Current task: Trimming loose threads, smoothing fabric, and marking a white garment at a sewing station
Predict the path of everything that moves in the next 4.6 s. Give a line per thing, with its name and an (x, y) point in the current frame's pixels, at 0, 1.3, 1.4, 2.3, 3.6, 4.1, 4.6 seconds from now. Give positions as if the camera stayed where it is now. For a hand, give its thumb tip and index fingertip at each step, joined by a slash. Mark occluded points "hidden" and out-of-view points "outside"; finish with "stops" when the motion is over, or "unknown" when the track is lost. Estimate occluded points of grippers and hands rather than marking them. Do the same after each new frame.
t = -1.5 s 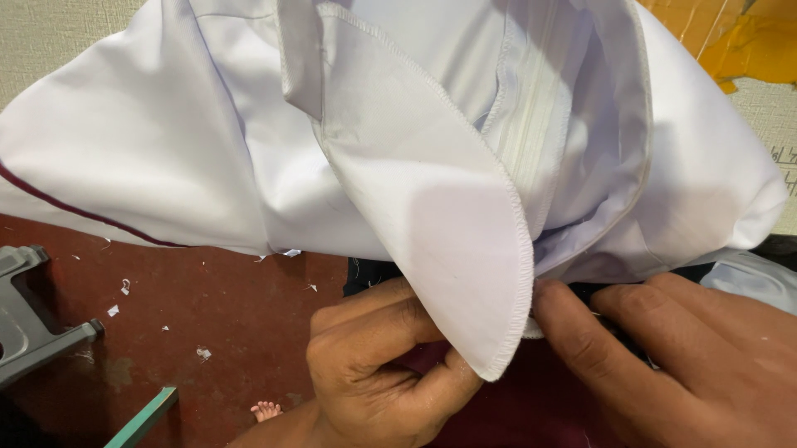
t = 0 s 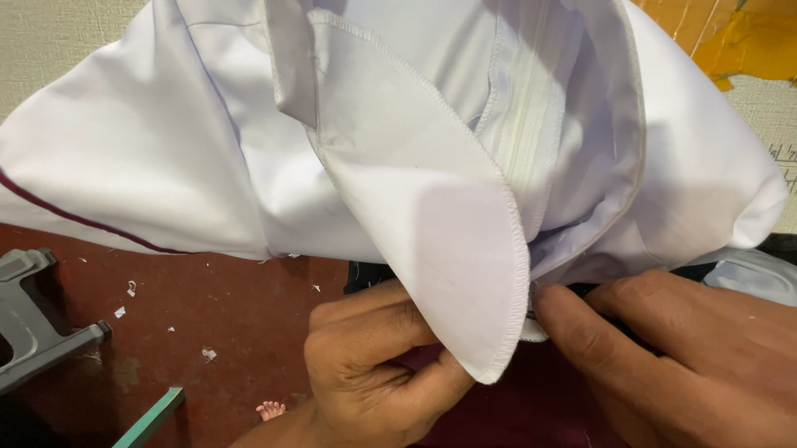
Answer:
large black scissors: hidden hidden (570, 365) hidden (577, 357) (580, 331) hidden
left hand: (485, 320)/(470, 344) (479, 318)/(447, 354) (480, 315)/(447, 353) (477, 316)/(462, 338) (482, 318)/(457, 344) (480, 318)/(461, 338) (482, 319)/(466, 339)
right hand: (554, 406)/(538, 288) (570, 317)/(548, 280) (595, 321)/(524, 280) (555, 353)/(535, 290) (569, 324)/(536, 278) (543, 346)/(542, 262) (552, 386)/(532, 289)

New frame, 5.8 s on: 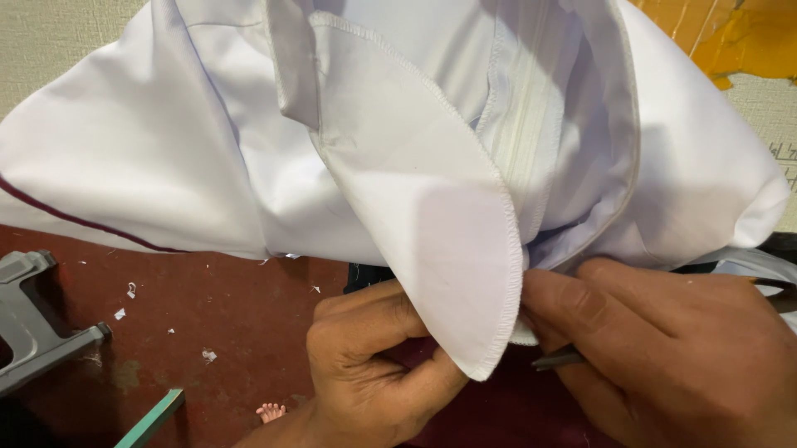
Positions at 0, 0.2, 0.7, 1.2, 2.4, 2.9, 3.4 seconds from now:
white shirt with maroon trim: (398, 156) (401, 157) (396, 150) (389, 222) (432, 264) (466, 247) (470, 237)
large black scissors: (567, 357) (576, 336) hidden hidden outside stops
left hand: (480, 318)/(466, 336) (491, 335)/(471, 349) (456, 361)/(413, 298) (418, 391)/(486, 366) outside/(454, 447) (497, 425)/outside (511, 402)/outside
right hand: (556, 318)/(511, 281) (577, 294)/(535, 254) unknown

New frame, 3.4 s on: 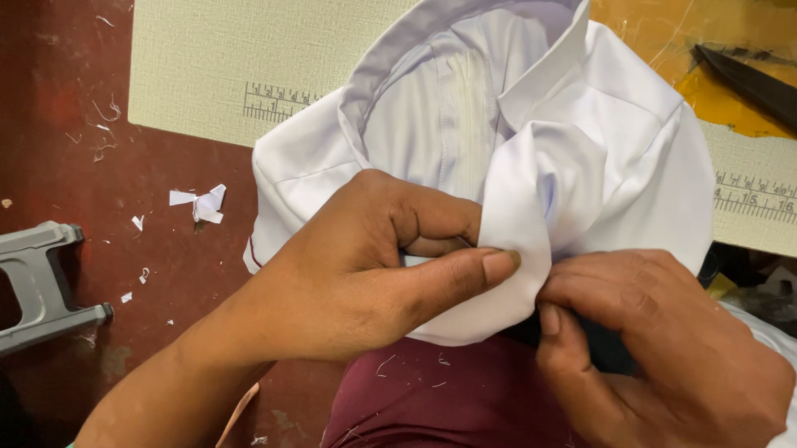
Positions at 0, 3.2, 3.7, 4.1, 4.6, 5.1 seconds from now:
white shirt with maroon trim: (498, 168) (342, 28) (441, 43) (449, 39) (453, 31) (460, 28)
left hand: (514, 259)/(506, 308) outside (417, 113)/outside (430, 74)/outside (429, 59)/outside (450, 71)/(442, 11)
right hand: (550, 305)/(532, 294) outside (497, 153)/(495, 78) (499, 169)/(475, 96) stops

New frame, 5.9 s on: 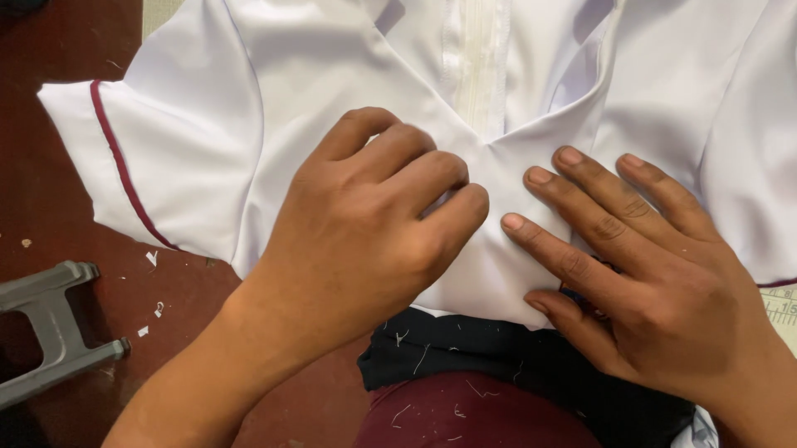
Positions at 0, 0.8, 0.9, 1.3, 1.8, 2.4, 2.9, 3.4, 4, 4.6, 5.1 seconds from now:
white shirt with maroon trim: (486, 159) (487, 159) (486, 161) (486, 161) (458, 154) (452, 151) (462, 184) (450, 182) (441, 184) (446, 176) (455, 167)
left hand: (434, 159)/(433, 219) (474, 185)/(471, 172) (480, 200)/(469, 174) (487, 242)/(452, 190) (462, 248)/(439, 179) (429, 252)/(401, 184) (161, 144)/(164, 129) (437, 269)/(425, 163) (459, 269)/(459, 146) (454, 290)/(464, 170) (454, 303)/(465, 191)
right hand: (532, 287)/(509, 221) (531, 289)/(510, 221) (531, 290)/(508, 221) (531, 293)/(517, 222) (528, 221)/(485, 201) (659, 289)/(633, 236) outside (796, 224)/(783, 186) (491, 290)/(499, 167) (497, 283)/(502, 145) unknown

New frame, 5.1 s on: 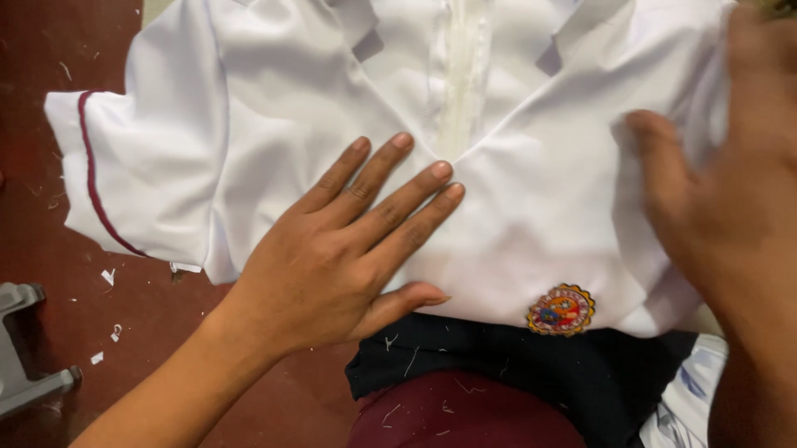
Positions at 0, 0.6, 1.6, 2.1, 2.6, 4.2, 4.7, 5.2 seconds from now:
white shirt with maroon trim: (455, 172) (456, 181) (453, 188) (450, 201) (448, 197) (461, 200) stops
left hand: (450, 300)/(458, 196) (432, 339)/(472, 222) (439, 346)/(450, 244) (424, 357)/(448, 248) (403, 365)/(444, 255) (471, 362)/(462, 259) (454, 356)/(458, 263) (446, 361)/(457, 261)

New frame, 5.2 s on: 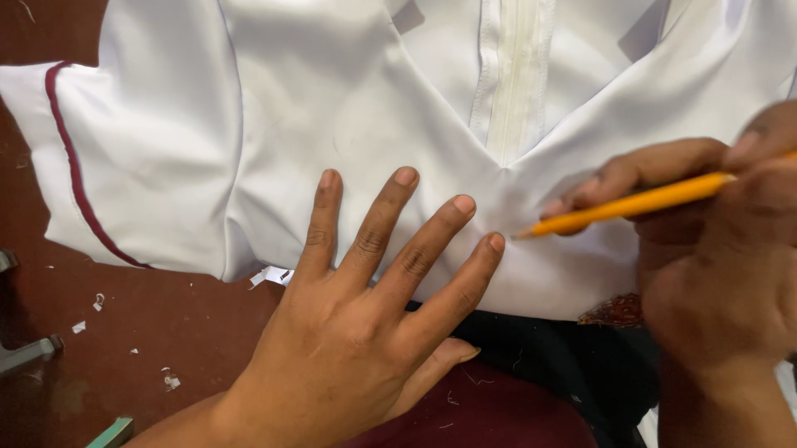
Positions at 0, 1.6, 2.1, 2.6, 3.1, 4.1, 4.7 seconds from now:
white shirt with maroon trim: (498, 174) (518, 174) (530, 191) (538, 193) (647, 319) (470, 282) (652, 271)
yellow pencil: (660, 198) hidden hidden hidden outside stops
left hand: (471, 353)/(502, 246) (499, 205)/(469, 158) (479, 233)/(477, 163) (489, 241)/(468, 199) (598, 446)/(596, 420) outside (724, 260)/(711, 186)

